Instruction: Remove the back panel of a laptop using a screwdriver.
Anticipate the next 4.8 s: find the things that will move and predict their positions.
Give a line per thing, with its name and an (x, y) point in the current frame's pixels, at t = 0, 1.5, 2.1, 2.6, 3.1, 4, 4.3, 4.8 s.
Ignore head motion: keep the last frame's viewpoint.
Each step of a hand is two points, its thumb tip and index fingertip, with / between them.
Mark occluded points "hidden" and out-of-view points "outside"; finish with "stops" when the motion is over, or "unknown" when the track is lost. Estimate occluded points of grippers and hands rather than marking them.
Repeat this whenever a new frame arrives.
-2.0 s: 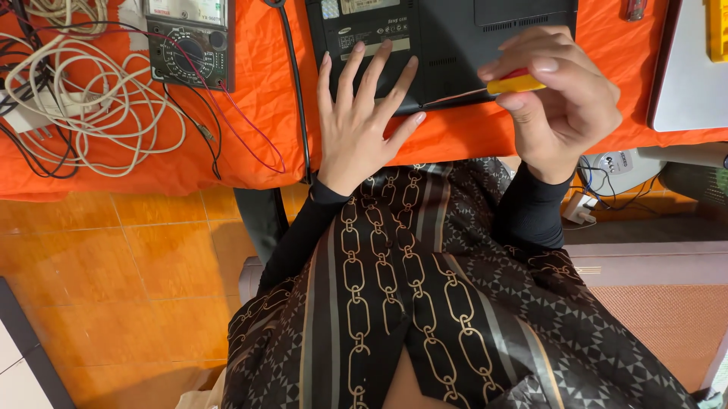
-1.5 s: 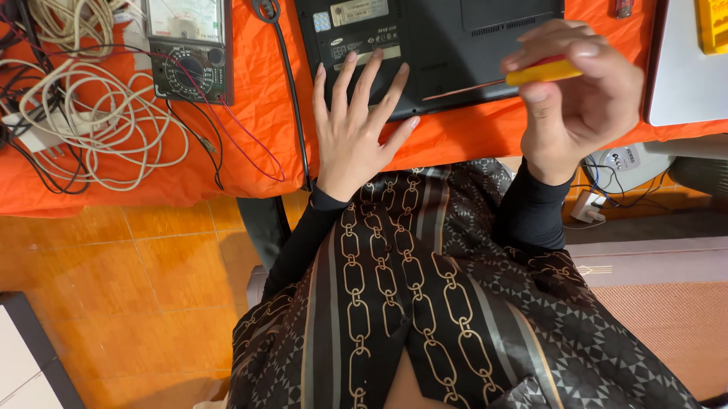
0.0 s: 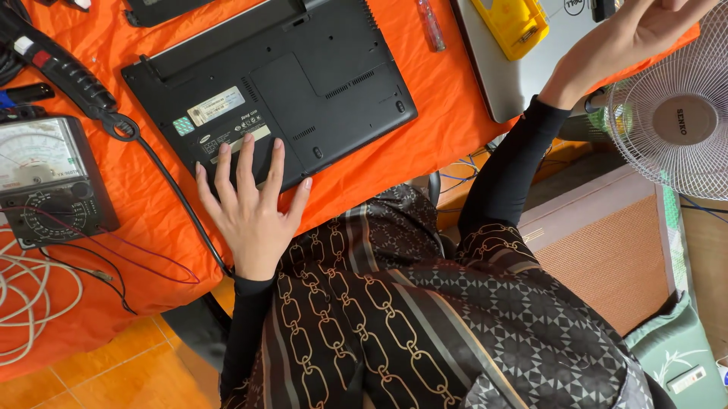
yellow and red screwdriver: hidden hidden hidden outside outside (430, 29) (425, 16) outside
left hand: (303, 175)/(280, 143) (321, 165)/(298, 133) (401, 159)/(414, 114) (397, 159)/(407, 111) (403, 174)/(404, 111) (403, 183)/(402, 143) (399, 192)/(400, 141) (394, 197)/(399, 144)
right hand: outside (580, 37)/(568, 38) (530, 34)/(520, 32) outside outside (437, 21)/(438, 38) (426, 35)/(431, 10) (441, 6)/outside

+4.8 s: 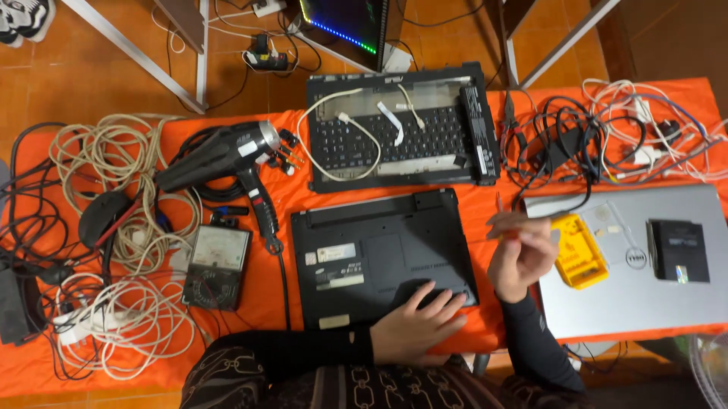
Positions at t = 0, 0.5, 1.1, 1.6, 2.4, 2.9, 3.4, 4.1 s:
yellow and red screwdriver: (507, 235) (505, 241) (482, 234) (460, 227) (484, 235) (489, 240) (483, 254) (492, 248)
left hand: (446, 364)/(460, 315) (443, 359)/(461, 319) (454, 370)/(477, 309) (465, 315)/(475, 284) (453, 322)/(456, 281) (454, 317)/(453, 278) (454, 323)/(451, 283) (452, 324)/(450, 285)
right hand: (511, 241)/(524, 232) (499, 249)/(526, 245) (481, 230)/(501, 229) (455, 229)/(452, 219) (471, 236)/(479, 221) (481, 242)/(480, 228) (501, 248)/(489, 233) (502, 237)/(500, 227)

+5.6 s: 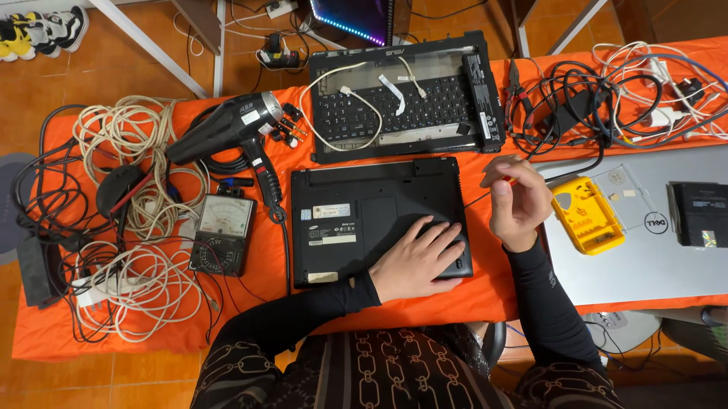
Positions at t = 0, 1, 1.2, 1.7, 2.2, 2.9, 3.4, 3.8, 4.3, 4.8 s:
yellow and red screwdriver: (500, 183) (494, 184) (493, 178) (500, 177) (497, 177) (482, 186) (482, 186) (479, 188) stops
right hand: (496, 179)/(500, 165) (482, 181)/(494, 164) (477, 176)/(490, 162) (494, 177)/(497, 157) (476, 176)/(489, 157) (487, 186)/(482, 174) (491, 182)/(484, 176) (489, 185)/(482, 175) (494, 180)/(489, 178) (468, 193)/(477, 178)

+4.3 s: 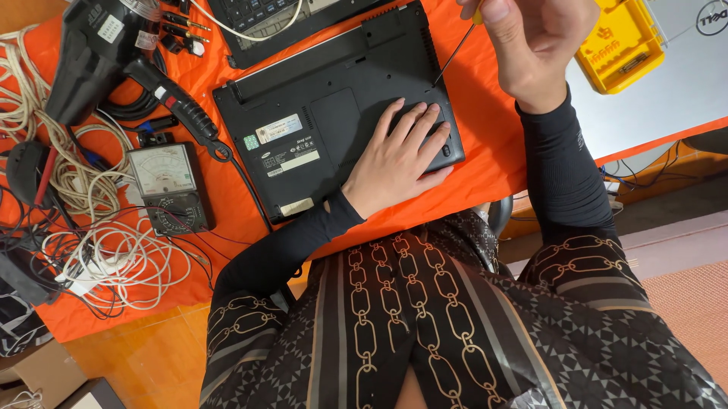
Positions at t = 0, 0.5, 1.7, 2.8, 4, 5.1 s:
yellow and red screwdriver: (477, 19) (478, 29) (476, 13) hidden (530, 34) (510, 28)
left hand: (448, 169)/(441, 125) (444, 169)/(438, 124) (444, 169)/(438, 123) (445, 170)/(441, 123) (420, 161)/(414, 89) (411, 167)/(399, 91)
right hand: (494, 4)/(486, 2) (454, 38)/(466, 8) (471, 10)/outside (470, 13)/outside (518, 46)/(546, 3) (512, 33)/outside

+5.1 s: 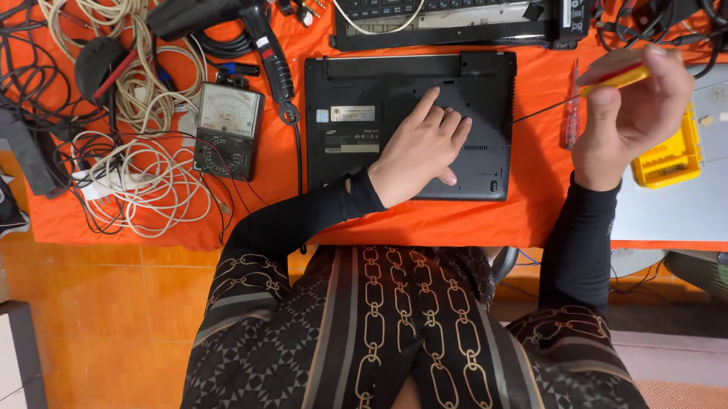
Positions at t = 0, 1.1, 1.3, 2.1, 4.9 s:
yellow and red screwdriver: (591, 89) (587, 94) (593, 93) (529, 104) hidden
left hand: (449, 186)/(464, 115) (448, 188)/(469, 121) (448, 189)/(474, 127) (442, 184)/(467, 130) (445, 185)/(466, 131)
right hand: (592, 92)/(639, 61) (579, 91)/(626, 62) (591, 94)/(634, 59) (557, 92)/(573, 89) outside

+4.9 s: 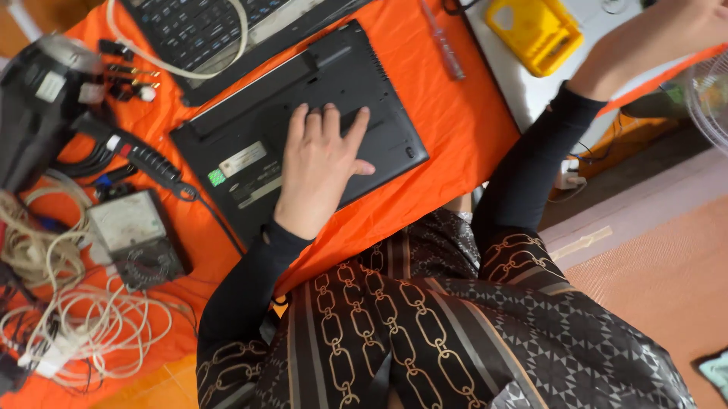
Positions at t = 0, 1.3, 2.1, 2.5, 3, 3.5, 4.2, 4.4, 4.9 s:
yellow and red screwdriver: hidden (375, 34) (346, 68) (327, 66) (322, 68) (309, 88) (314, 73) (308, 88) (319, 85)
left hand: (372, 167)/(363, 106) (376, 147)/(336, 113) (377, 145)/(336, 112) (385, 141)/(352, 113) (380, 138)/(349, 107) (374, 136)/(348, 100) (370, 130)/(346, 95) (369, 128)/(346, 93) (361, 128)/(351, 94)
right hand: outside (389, 28)/outside (364, 74)/(369, 46) (322, 56)/(321, 45) (340, 61)/(294, 52) (329, 102)/(268, 101) (325, 88)/(283, 72) (326, 97)/(275, 87) (331, 95)/(287, 78)

